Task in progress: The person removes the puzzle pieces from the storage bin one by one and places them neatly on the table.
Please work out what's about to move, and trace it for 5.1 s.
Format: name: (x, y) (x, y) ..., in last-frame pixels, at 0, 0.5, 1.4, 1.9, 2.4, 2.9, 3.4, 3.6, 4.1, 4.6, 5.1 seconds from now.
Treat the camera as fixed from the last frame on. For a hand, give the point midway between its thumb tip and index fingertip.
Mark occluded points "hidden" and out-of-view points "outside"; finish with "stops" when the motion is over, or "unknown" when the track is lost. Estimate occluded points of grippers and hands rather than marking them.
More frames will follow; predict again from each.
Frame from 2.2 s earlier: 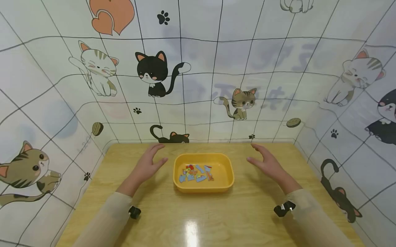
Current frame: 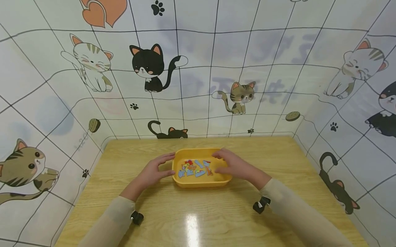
orange-brown puzzle piece: (210, 172) (210, 172) (208, 169) (208, 169) (209, 165) (217, 155) (233, 151) (236, 152) (238, 156) (235, 158) (235, 159)
right hand: (216, 164) (210, 169) (210, 174) (210, 174) (210, 165) (217, 156) (233, 151) (237, 153) (239, 156) (237, 158) (237, 159)

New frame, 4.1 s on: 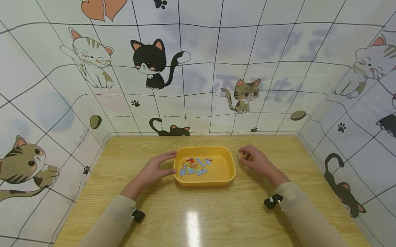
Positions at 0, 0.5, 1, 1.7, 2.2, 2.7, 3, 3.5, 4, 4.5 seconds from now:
right hand: (242, 156) (239, 158) (239, 159) (240, 159) (241, 153) (226, 154) (217, 158) (210, 161) (210, 161) (210, 165)

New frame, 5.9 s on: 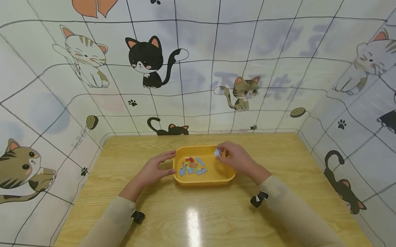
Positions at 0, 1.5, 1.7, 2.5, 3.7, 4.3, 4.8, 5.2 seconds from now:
blue and red puzzle piece: (218, 153) (244, 155) stops
right hand: (219, 154) (246, 157) (246, 157) (246, 157) (245, 153) (231, 153) (214, 160) (208, 166)

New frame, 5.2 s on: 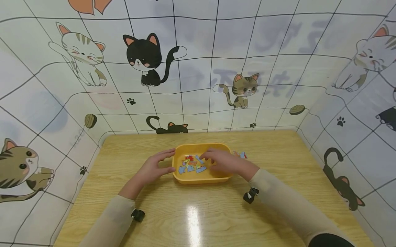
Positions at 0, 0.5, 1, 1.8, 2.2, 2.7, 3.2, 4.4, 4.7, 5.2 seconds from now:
blue and yellow puzzle piece: (201, 169) (201, 169) (201, 171) (202, 171) (202, 170) (203, 168) (208, 162) (238, 149) (246, 149) (250, 153)
right hand: (207, 164) (202, 169) (203, 171) (204, 171) (205, 171) (206, 170) (211, 164) (240, 151) (249, 152) (254, 154)

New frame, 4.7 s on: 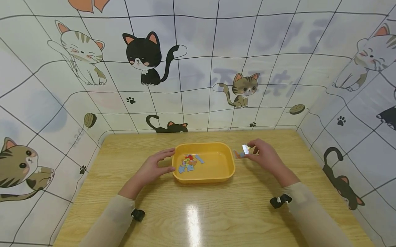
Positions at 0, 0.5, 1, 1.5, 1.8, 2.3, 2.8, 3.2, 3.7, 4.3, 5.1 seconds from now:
right hand: (249, 151) (254, 154) (253, 155) (252, 156) (252, 156) (253, 155) (250, 151) (238, 148) (220, 153) (205, 159) (201, 162)

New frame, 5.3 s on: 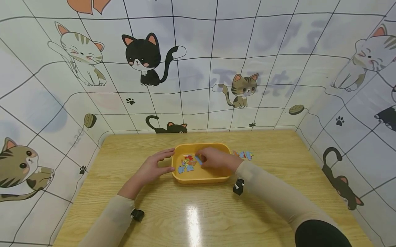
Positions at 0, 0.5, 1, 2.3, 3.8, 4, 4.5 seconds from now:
long light blue puzzle piece: (199, 160) (199, 161) (202, 158) (231, 147) (256, 153) stops
right hand: (201, 162) (201, 162) (204, 159) (233, 148) (259, 154) stops

